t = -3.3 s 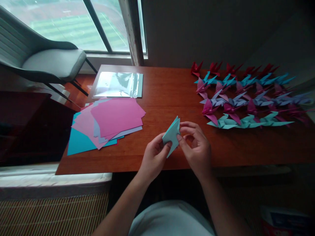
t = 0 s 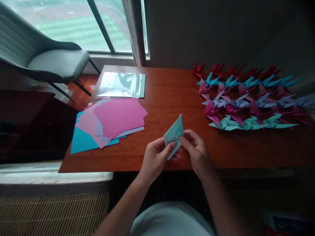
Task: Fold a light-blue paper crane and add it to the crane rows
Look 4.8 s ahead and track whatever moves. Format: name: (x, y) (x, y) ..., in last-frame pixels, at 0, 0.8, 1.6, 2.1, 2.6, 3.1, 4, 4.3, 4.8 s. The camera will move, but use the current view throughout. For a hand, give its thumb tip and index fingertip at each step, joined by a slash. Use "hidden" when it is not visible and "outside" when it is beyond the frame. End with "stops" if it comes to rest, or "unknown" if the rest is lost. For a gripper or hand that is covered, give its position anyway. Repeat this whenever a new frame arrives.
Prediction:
light-blue folded origami paper: (174, 136) (182, 129) (187, 134) (174, 131) (171, 129) (169, 131) stops
left hand: (179, 143)/(179, 147) (180, 144)/(178, 150) (175, 144)/(172, 153) (161, 138)/(159, 148) (163, 145)/(170, 131) (177, 162)/(171, 136) (164, 146)/(170, 135) (166, 141)/(170, 137) (167, 140)/(169, 136)
right hand: (179, 138)/(178, 140) (187, 133)/(188, 145) (188, 130)/(190, 137) (184, 125)/(186, 127) (179, 129)/(181, 126) (177, 135)/(169, 133) (174, 138)/(171, 137) (174, 138)/(172, 138) (176, 139)/(174, 139)

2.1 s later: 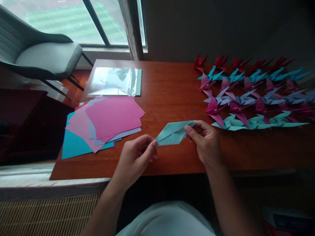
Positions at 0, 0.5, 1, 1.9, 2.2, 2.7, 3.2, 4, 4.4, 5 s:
left hand: (159, 142)/(157, 152) (161, 149)/(169, 134) (177, 165)/(170, 137) (163, 149)/(170, 137) (165, 143)/(169, 139) (165, 142)/(169, 138) (167, 140)/(168, 138) (167, 136)/(168, 138) (167, 139)/(168, 139) (167, 141)/(168, 139)
right hand: (184, 127)/(187, 128) (179, 130)/(182, 127) (177, 137)/(168, 135) (174, 140)/(171, 139) (174, 140)/(171, 140) (176, 140)/(174, 140) (175, 137)/(174, 139) (174, 135)/(173, 136) (177, 136)/(174, 138) (175, 138)/(173, 141)

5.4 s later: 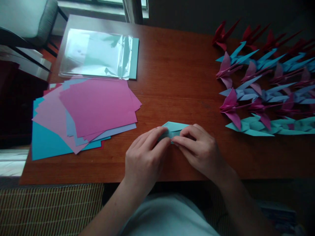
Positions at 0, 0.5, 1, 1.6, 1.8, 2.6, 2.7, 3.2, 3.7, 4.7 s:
left hand: (168, 143)/(170, 140) (168, 142)/(170, 140) (169, 138)/(170, 137) (170, 137)/(171, 140) (170, 137)/(171, 140) (169, 137)/(171, 140) (169, 137)/(171, 140) (170, 136)/(171, 140) (169, 137)/(171, 138) (165, 161)/(175, 150)
right hand: (178, 142)/(173, 143) (177, 138)/(177, 140) (177, 135)/(177, 139) (177, 135)/(178, 138) (178, 135)/(180, 138) (186, 132)/(186, 135) (188, 131)/(189, 134) (178, 135)/(184, 142) (187, 135)/(190, 144) (182, 132)/(175, 124)

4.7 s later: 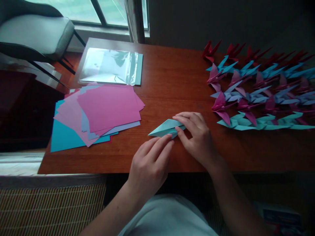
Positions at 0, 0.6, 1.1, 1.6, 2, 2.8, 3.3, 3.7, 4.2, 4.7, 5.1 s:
light-blue folded origami paper: (170, 128) (166, 127) (170, 135) stops
left hand: (165, 152)/(174, 142) (170, 150)/(169, 133) (161, 145)/(170, 140) (163, 149)/(168, 141) (164, 147)/(167, 141) (164, 143)/(167, 141) (164, 140)/(167, 140) (165, 138)/(167, 138) (166, 138)/(167, 138) (166, 138)/(167, 138) (162, 139)/(168, 135)
right hand: (179, 127)/(173, 120) (174, 145)/(169, 137) (176, 147)/(170, 141) (174, 142)/(169, 142) (173, 141)/(170, 142) (172, 141)/(169, 143) (173, 138)/(170, 140) (172, 137)/(172, 139) (171, 136)/(172, 139) (178, 137)/(171, 137) (180, 138)/(171, 137)

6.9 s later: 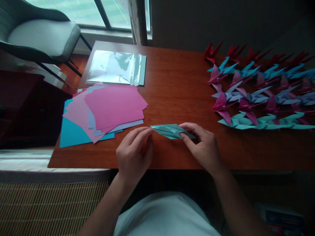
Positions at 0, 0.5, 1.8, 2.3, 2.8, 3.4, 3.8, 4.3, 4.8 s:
light-blue folded origami paper: (173, 131) (172, 137) (173, 137) stops
left hand: (151, 138)/(155, 133) (154, 144)/(161, 139) (170, 149)/(173, 144) (170, 147)/(172, 143) (170, 145)/(173, 143) (171, 142)/(173, 141) (171, 142)/(173, 140) (171, 143)/(173, 141) (172, 143)/(173, 142)
right hand: (182, 134)/(179, 130) (186, 141)/(176, 142) (180, 145)/(176, 144) (179, 143)/(176, 144) (178, 141)/(177, 143) stops

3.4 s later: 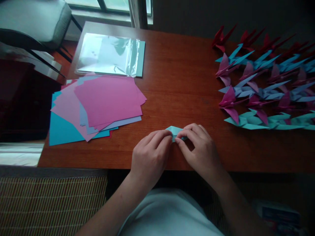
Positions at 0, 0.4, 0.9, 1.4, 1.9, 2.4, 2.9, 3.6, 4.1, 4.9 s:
light-blue folded origami paper: (174, 133) (174, 133) (174, 133) (174, 134) (174, 133) (176, 133) (176, 134) (172, 135) (177, 135) (175, 142)
left hand: (171, 142)/(173, 140) (171, 142)/(173, 139) (171, 142)/(173, 140) (172, 143)/(173, 142) (171, 143)/(173, 143) (172, 140)/(174, 140) (167, 143)/(175, 136) (164, 155)/(174, 147) (172, 152)/(174, 137) (170, 152)/(175, 140)
right hand: (178, 138)/(178, 141) (178, 138)/(178, 140) (179, 139)/(179, 141) (180, 139)/(179, 141) (180, 139)/(179, 141) (184, 140)/(179, 139) (188, 141)/(179, 140) (176, 130)/(171, 123) (184, 141)/(179, 131) (179, 141)/(174, 137)

